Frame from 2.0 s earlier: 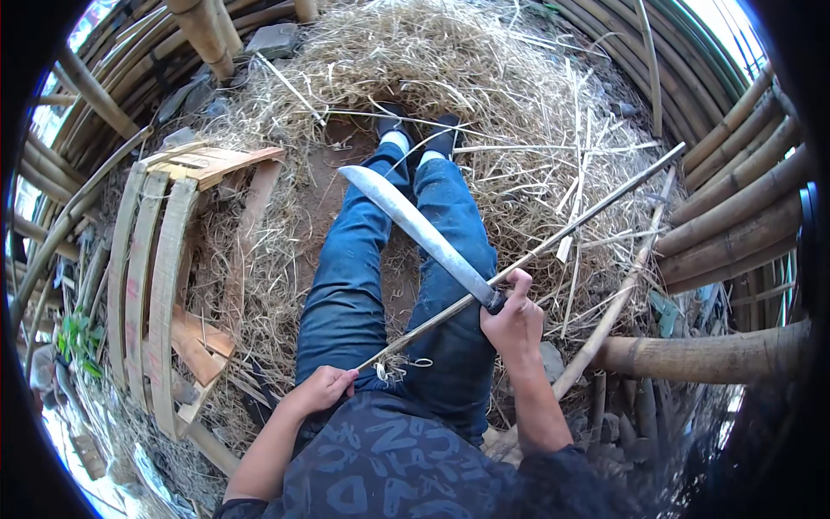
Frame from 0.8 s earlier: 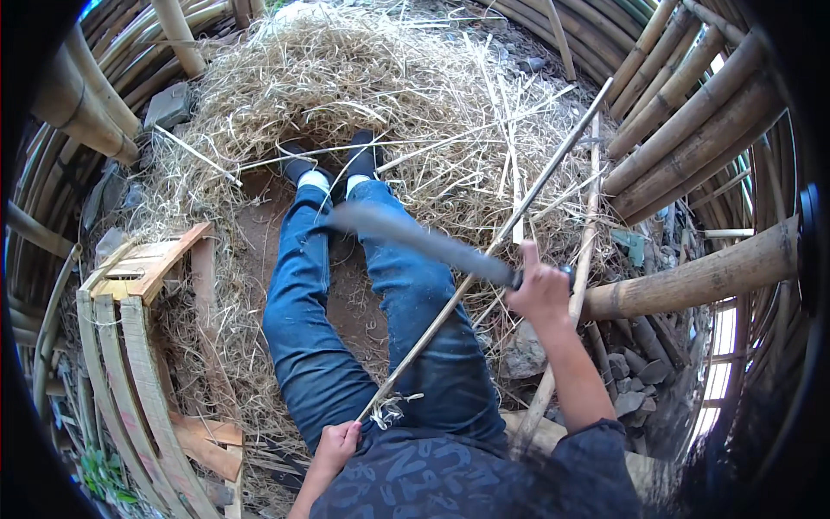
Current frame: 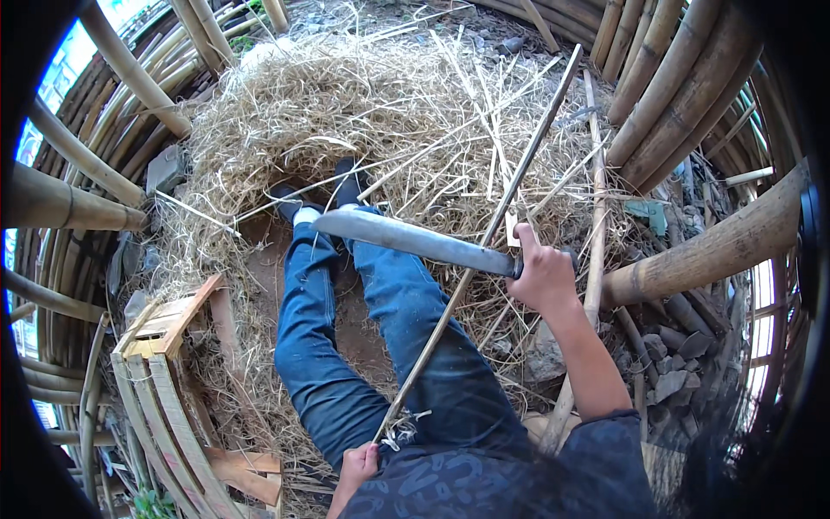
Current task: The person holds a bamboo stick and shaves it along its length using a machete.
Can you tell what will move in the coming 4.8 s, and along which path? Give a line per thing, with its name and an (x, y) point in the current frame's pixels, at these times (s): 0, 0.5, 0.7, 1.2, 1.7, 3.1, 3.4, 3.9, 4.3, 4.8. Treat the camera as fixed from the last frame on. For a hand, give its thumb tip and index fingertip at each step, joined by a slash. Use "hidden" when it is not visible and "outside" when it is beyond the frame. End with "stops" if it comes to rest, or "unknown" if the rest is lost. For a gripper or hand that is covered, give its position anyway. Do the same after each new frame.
machete with black handle: (438, 248) (504, 178) (449, 240) (455, 237) (513, 177) (444, 231) (476, 197) (478, 196) (429, 253) (488, 173)
long thin bamboo stick: (482, 247) (494, 245) (489, 242) (498, 239) (499, 253) (491, 254) (490, 256) (495, 258) stops
right hand: (515, 273)/(524, 234) (543, 253)/(555, 225) (516, 287)/(527, 258) (512, 284)/(521, 250) (542, 252)/(557, 233) (509, 286)/(521, 263) (529, 244)/(538, 224) (540, 231)/(548, 226) (503, 275)/(513, 266) (545, 221)/(558, 220)

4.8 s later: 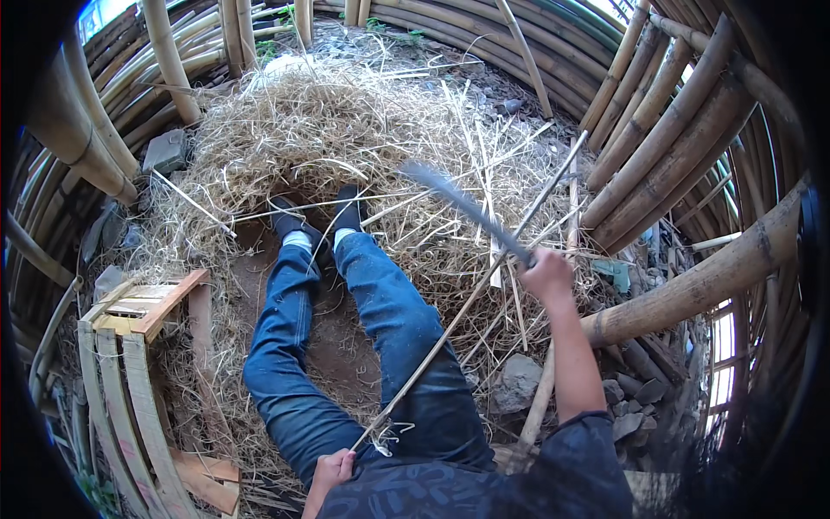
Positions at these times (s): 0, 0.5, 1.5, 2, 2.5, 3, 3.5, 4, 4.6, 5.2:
machete with black handle: (482, 221) (434, 259) (461, 236) (552, 200) (494, 207) (432, 293) (431, 303) (507, 214) (424, 293) (418, 303)
long thin bamboo stick: (477, 291) (471, 278) (468, 277) (472, 282) (466, 279) (474, 276) (472, 282) (466, 286) (461, 281) (455, 283)
right hand: (526, 267)/(536, 267) (485, 306)/(493, 297) (517, 264)/(522, 263) (558, 248)/(562, 247) (528, 256)/(534, 255) (504, 301)/(507, 298) (498, 310)/(505, 302) (518, 277)/(520, 279) (453, 364)/(458, 357) (445, 365)/(451, 353)

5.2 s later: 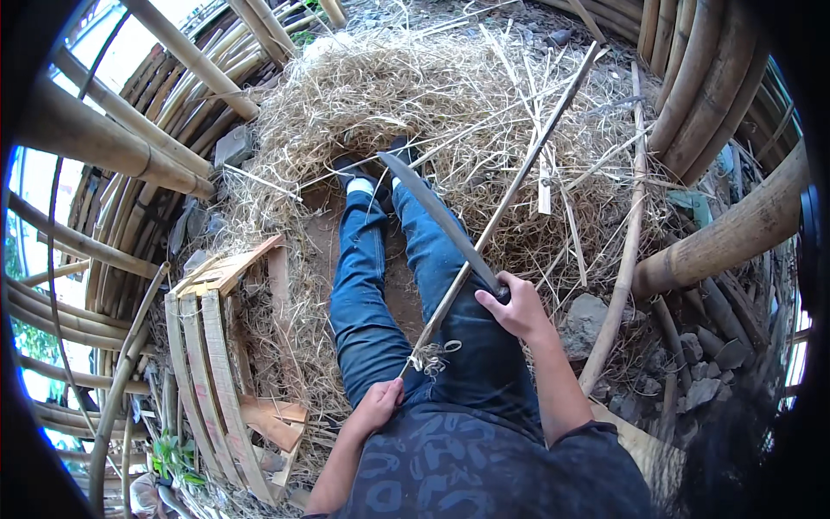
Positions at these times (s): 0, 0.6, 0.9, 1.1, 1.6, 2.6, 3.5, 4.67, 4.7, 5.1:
machete with black handle: (454, 231) (410, 266) (402, 264) (408, 264) (427, 248) (433, 250) (429, 256) (471, 216) (470, 217) (454, 224)
long thin bamboo stick: (501, 211) (490, 202) (481, 205) (478, 211) (471, 228) (465, 244) (462, 254) (468, 296) (468, 296) (460, 312)
left hand: (399, 380)/(397, 403) (416, 367)/(413, 385) (420, 366)/(419, 376) (419, 366)/(418, 372) (426, 365)/(424, 372) (420, 372)/(420, 380) (415, 380)/(414, 389) (390, 428)/(389, 433) (390, 429)/(388, 434) (375, 452)/(372, 457)
right hand: (482, 294)/(495, 284) (457, 300)/(483, 283) (453, 297)/(481, 282) (449, 298)/(481, 281) (460, 286)/(494, 274) (462, 291)/(496, 278) (460, 297)/(494, 282) (487, 270)/(515, 263) (487, 271)/(515, 263) (478, 279)/(509, 274)

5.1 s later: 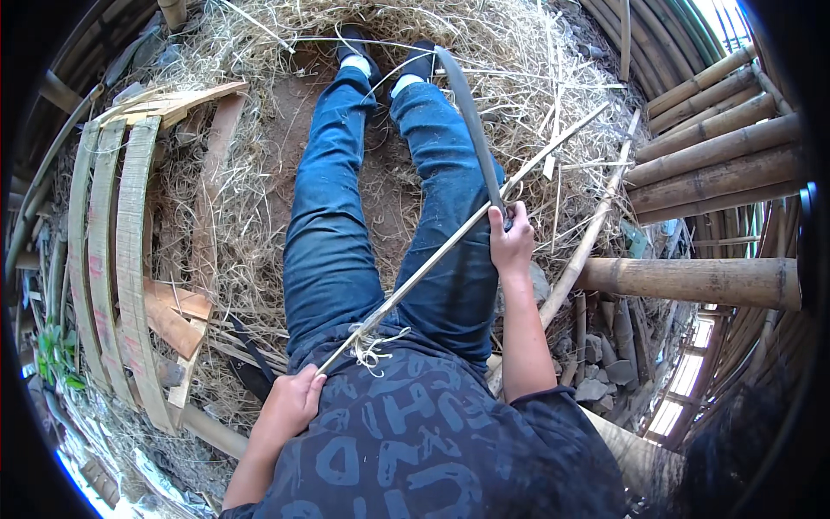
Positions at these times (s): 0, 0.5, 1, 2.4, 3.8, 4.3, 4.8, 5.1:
machete with black handle: (481, 145) (496, 143) (487, 146) (437, 196) (481, 176) (537, 149) (490, 165) (470, 185)
long thin bamboo stick: (462, 232) (458, 243) (445, 245) (468, 199) (479, 207) (480, 209) (478, 208) (472, 197)
left hand: (323, 377)/(315, 382) (317, 385)/(310, 390) (281, 385)/(276, 391) (286, 348)/(280, 361) (295, 349)/(288, 359) stops
right hand: (490, 206)/(506, 216) (496, 206)/(510, 213) (492, 207)/(511, 207) (462, 232)/(496, 221) (497, 218)/(530, 228) (542, 198)/(559, 215) (512, 206)/(540, 220) (506, 211)/(537, 219)

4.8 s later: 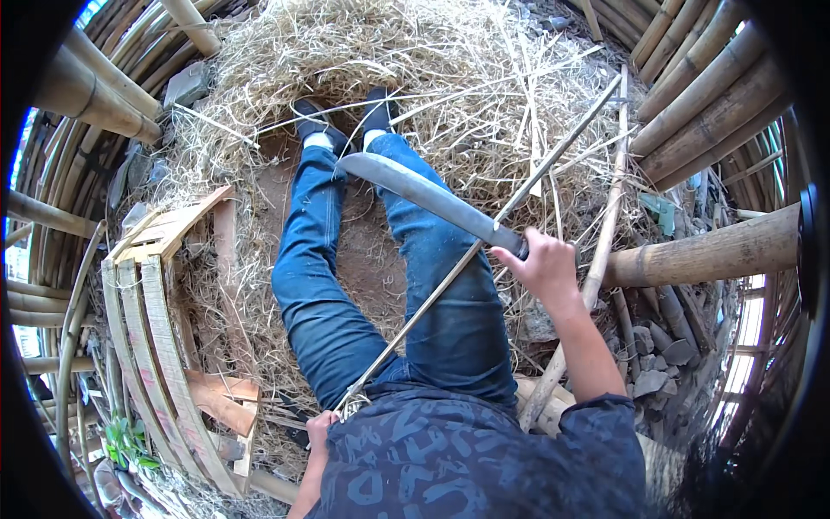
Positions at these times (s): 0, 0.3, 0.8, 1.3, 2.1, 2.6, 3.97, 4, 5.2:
machete with black handle: (459, 214) (444, 242) (492, 188) (414, 228) (478, 186) (475, 178) (578, 119) (595, 122) (486, 191)
long thin bamboo stick: (482, 240) (474, 230) (475, 233) (473, 232) (462, 234) (467, 231) (440, 231) (450, 230) (439, 246)
left hand: (338, 412)/(333, 421) (337, 412)/(331, 420) (342, 410)/(334, 420) (336, 408)/(331, 417) (339, 405)/(332, 416) (338, 404)/(331, 415) (331, 398)/(327, 406) stops
right hand: (491, 251)/(531, 252) (487, 259)/(527, 252) (524, 225)/(553, 227) (485, 259)/(493, 249) (524, 237)/(538, 234) (516, 235)/(528, 230) (574, 179)/(581, 185) (582, 179)/(588, 184) (482, 226)/(486, 239)

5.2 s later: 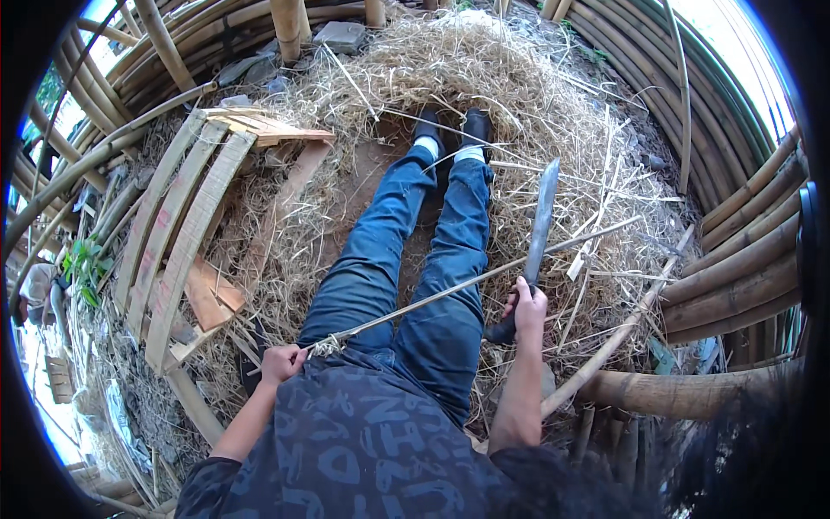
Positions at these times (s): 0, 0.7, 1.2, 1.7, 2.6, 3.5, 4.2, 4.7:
machete with black handle: (536, 253) (518, 244) (446, 267) (442, 272) (480, 261) (433, 278) (437, 268) (455, 233)
long thin bamboo stick: (472, 282) (467, 272) (454, 256) (449, 260) (452, 253) (449, 246) (444, 236) (469, 166)
left hand: (306, 351)/(299, 357) (305, 351)/(300, 358) (306, 354)/(299, 362) (307, 355)/(299, 364) (305, 345)/(296, 369) (307, 345)/(299, 370) (307, 344)/(301, 369) (323, 308)/(317, 337)
right hand: (518, 278)/(515, 291) (496, 288)/(502, 289) (437, 312)/(443, 311) (439, 317)/(445, 315) (460, 309)/(464, 306) (443, 330)/(447, 324) (429, 327)/(434, 321) (442, 310)/(448, 301)

